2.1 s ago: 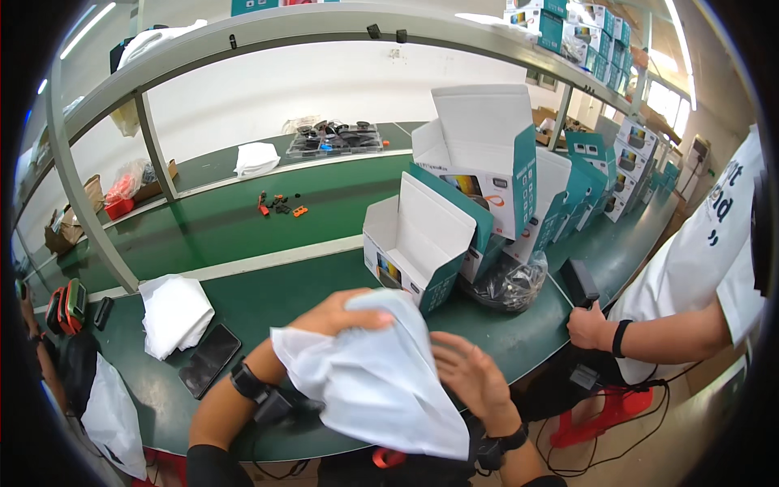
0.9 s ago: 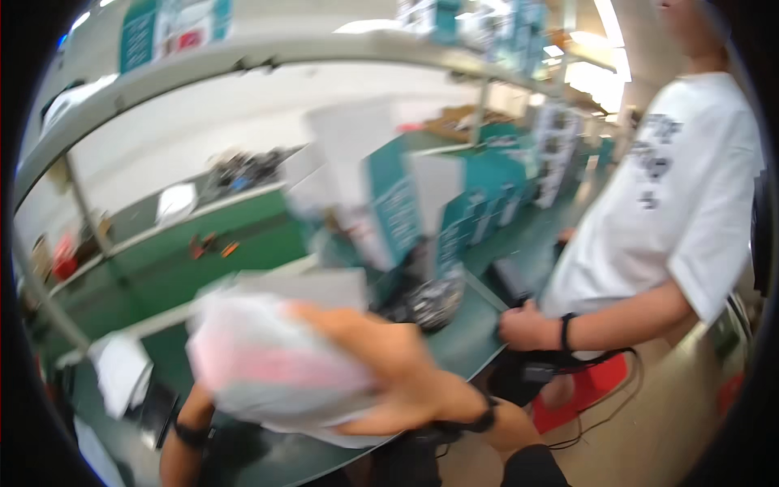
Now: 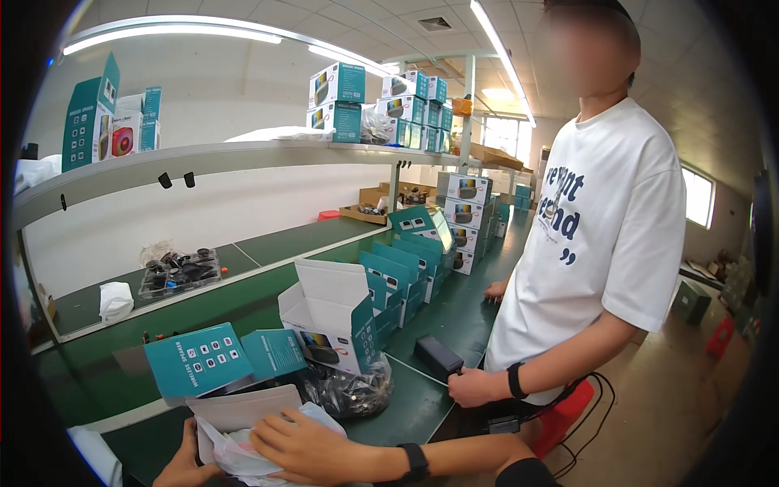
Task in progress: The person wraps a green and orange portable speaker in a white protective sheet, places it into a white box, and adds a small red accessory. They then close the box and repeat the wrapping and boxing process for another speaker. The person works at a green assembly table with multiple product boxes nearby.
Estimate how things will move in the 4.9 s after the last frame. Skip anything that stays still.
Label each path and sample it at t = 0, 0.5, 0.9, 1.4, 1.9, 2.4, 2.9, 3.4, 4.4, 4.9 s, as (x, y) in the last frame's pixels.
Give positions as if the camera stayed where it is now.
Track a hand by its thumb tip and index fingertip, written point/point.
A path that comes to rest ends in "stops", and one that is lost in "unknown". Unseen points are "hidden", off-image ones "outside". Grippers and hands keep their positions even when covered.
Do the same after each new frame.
green and orange speaker in white wrap: (262, 450) (280, 450) (253, 441) (268, 437) (281, 438) (257, 438) (254, 448) (285, 441) (253, 449) (253, 433)
white and teal product box: (250, 432) (264, 428) (263, 436) (263, 436) (263, 436) (263, 436) (263, 436) (263, 436) (263, 436) (270, 480)
left hand: (219, 456)/(211, 434) (270, 478)/(255, 440) (288, 427)/(278, 415) (285, 437)/(276, 413) (312, 459)/(284, 431) (314, 422)/(293, 423) (299, 418)/(290, 421) (292, 455)/(278, 435) (275, 485)/(250, 435) (267, 475)/(227, 421)
right hand: (281, 478)/(261, 441) (334, 441)/(332, 423) (298, 410)/(282, 407) (326, 427)/(325, 415) (337, 422)/(337, 414) (326, 446)/(321, 444) (338, 445)/(339, 444) (349, 442)/(345, 440) (306, 448)/(301, 440) (318, 449)/(316, 433)

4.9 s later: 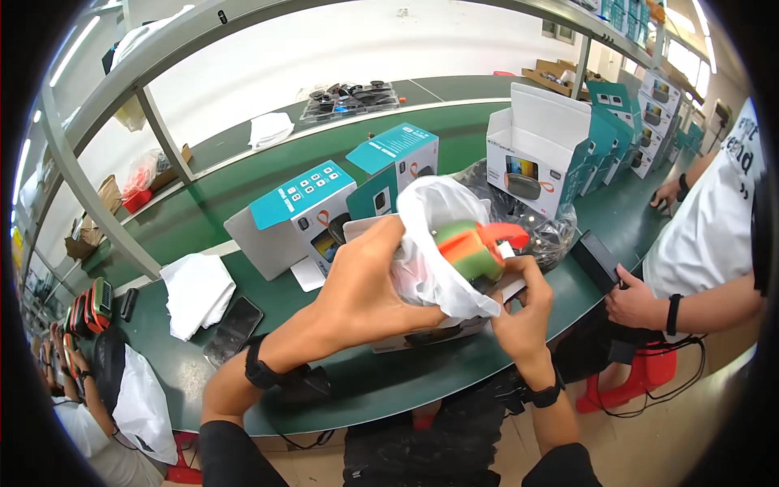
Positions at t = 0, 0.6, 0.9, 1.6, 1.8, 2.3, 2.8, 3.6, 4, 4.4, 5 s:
green and orange speaker in white wrap: (448, 253) (448, 263) (441, 278) (451, 286) (429, 273) (423, 304) (437, 303) (430, 315) (401, 310) (426, 306) (411, 303)
white and teal product box: (420, 317) (402, 269) (402, 269) (402, 269) (375, 266) (391, 282) (391, 281) (388, 284) (399, 281) stops
left hand: (441, 307)/(420, 235) (432, 308)/(414, 239) (418, 316)/(417, 261) (450, 301)/(454, 257) (421, 291)/(429, 244) (404, 337)/(391, 282) (416, 323)/(399, 276) (412, 343)/(424, 287) (419, 321)/(435, 290) (440, 319)/(438, 303) (441, 325)/(445, 291)
right hand: (493, 293)/(500, 274) (530, 259)/(538, 255) (481, 282)/(481, 269) (492, 286)/(517, 229) (450, 328)/(467, 248) (445, 344)/(446, 285) (445, 345)/(446, 280) (441, 348)/(442, 283) (541, 190)/(534, 181) (511, 230)/(510, 219) (497, 221)/(494, 213)

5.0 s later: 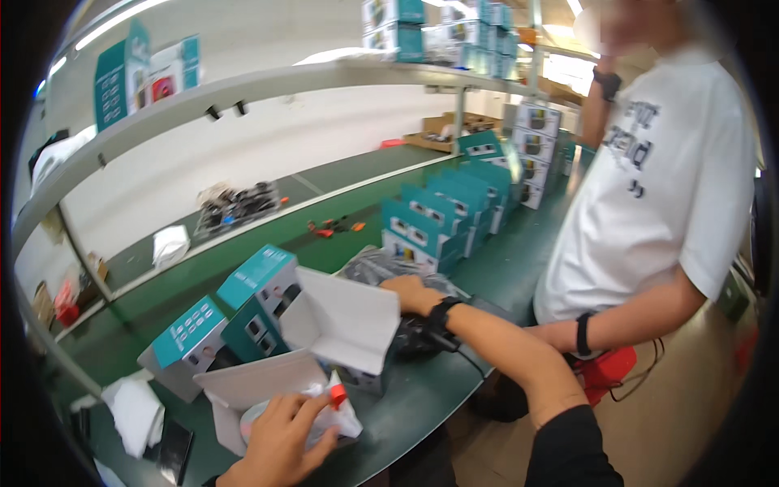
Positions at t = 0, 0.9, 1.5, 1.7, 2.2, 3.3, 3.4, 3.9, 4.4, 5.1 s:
green and orange speaker in white wrap: (298, 418) (288, 420) (292, 423) (288, 421) (287, 423) (304, 420) (304, 417) (321, 420) (293, 420) (291, 423)
small coiled black cable: hidden hidden (381, 378) (331, 394) (333, 395) (332, 399) (340, 399) (367, 400) (360, 398) (341, 400)
left hand: (333, 431)/(327, 403) (327, 413)/(327, 388) (333, 426)/(341, 404) (324, 434)/(335, 408) (330, 431)/(331, 410) (310, 417)/(302, 404) (312, 417)/(302, 404) (318, 419)/(324, 393) (354, 407)/(348, 384) (338, 417)/(338, 397)
right hand: (390, 307)/(387, 299) (404, 276)/(410, 272) (406, 403)/(391, 396) (367, 424)/(357, 412) (372, 431)/(351, 417) (341, 427)/(335, 410) (347, 424)/(340, 406) (375, 422)/(365, 402) (378, 426)/(366, 411) (358, 429)/(352, 414)

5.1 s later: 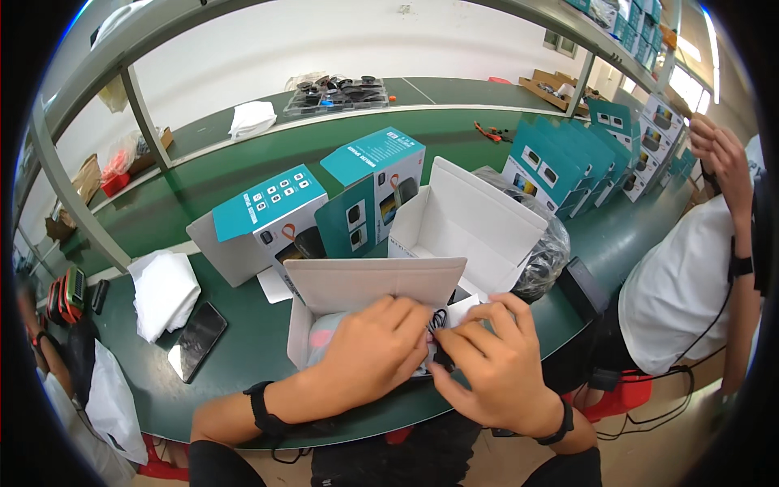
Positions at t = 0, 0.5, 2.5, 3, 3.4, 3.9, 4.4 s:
white and teal product box: (377, 319) (377, 319) (333, 316) (348, 310) (345, 315) (337, 318) (338, 314)
left hand: (418, 344)/(429, 320) (435, 367)/(442, 333) (302, 353)/(284, 297) (309, 345)/(292, 302) (307, 354)/(286, 307) (295, 355)/(282, 322) (301, 351)/(287, 316)
right hand: (443, 365)/(445, 345) (460, 377)/(455, 364) (409, 388)/(417, 341) (416, 377)/(422, 322) (407, 378)/(413, 327) (416, 395)/(415, 340) (413, 391)/(404, 337)

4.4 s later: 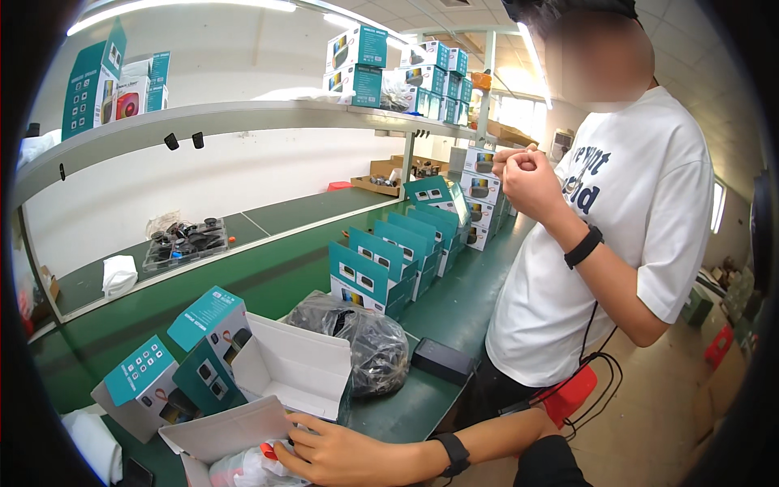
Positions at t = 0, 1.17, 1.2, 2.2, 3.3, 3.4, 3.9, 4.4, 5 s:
green and orange speaker in white wrap: (251, 470) (251, 470) (251, 470) (251, 470) (361, 449) (381, 437) (397, 406) outside outside
white and teal product box: (236, 450) (239, 452) (237, 455) (247, 457) (365, 435) (382, 423) (396, 414) outside outside
white and teal product box: (140, 390) (140, 390) (140, 390) (140, 390) (140, 390) (140, 390) (140, 390) (140, 390) (182, 387)
left hand: outside/(203, 461) (234, 486)/(202, 453) (234, 486)/(201, 453) outside/(208, 449) outside/(303, 451) outside/(321, 442) (363, 477)/(348, 440) (133, 411)/(109, 393) (165, 422)/(164, 416)
right hand: outside/(279, 456) outside/(299, 476) outside/(299, 476) outside/(343, 474) (408, 464)/(408, 418) (412, 456)/(415, 403) (399, 457)/(430, 413) unknown

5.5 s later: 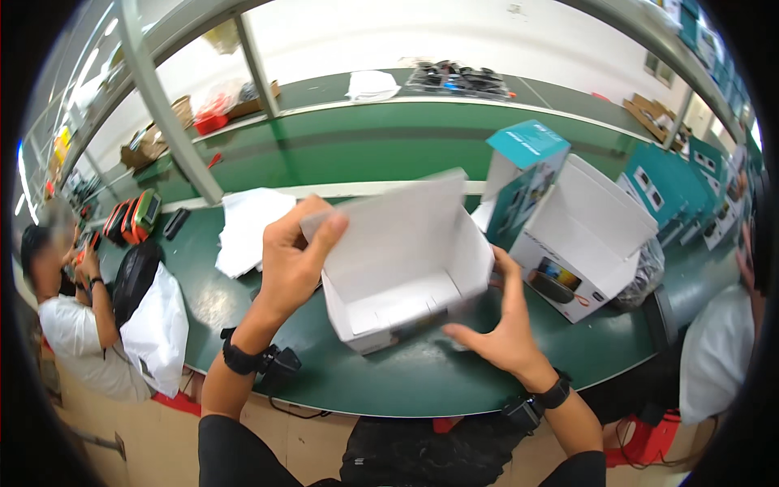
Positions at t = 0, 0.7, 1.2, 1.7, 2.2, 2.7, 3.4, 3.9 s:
white and teal product box: (402, 268) (613, 320) (603, 306) stops
white protective sheet: hidden (259, 226) (269, 224) (256, 237) (286, 256) (406, 321) (400, 303) (381, 320)
left hand: (343, 218)/(338, 235) (304, 236)/(301, 221) (259, 229)/(257, 228) (289, 258)/(290, 252) (274, 250)/(276, 228) (368, 314)/(370, 281) (340, 289)/(328, 263) (326, 284)/(328, 268)
right hand: (451, 326)/(493, 248) (615, 371)/(639, 346) (600, 383)/(625, 385) (401, 377)/(383, 346) (347, 231)/(352, 234) (471, 261)/(477, 249) (426, 257)/(424, 261) (419, 260)/(398, 258)

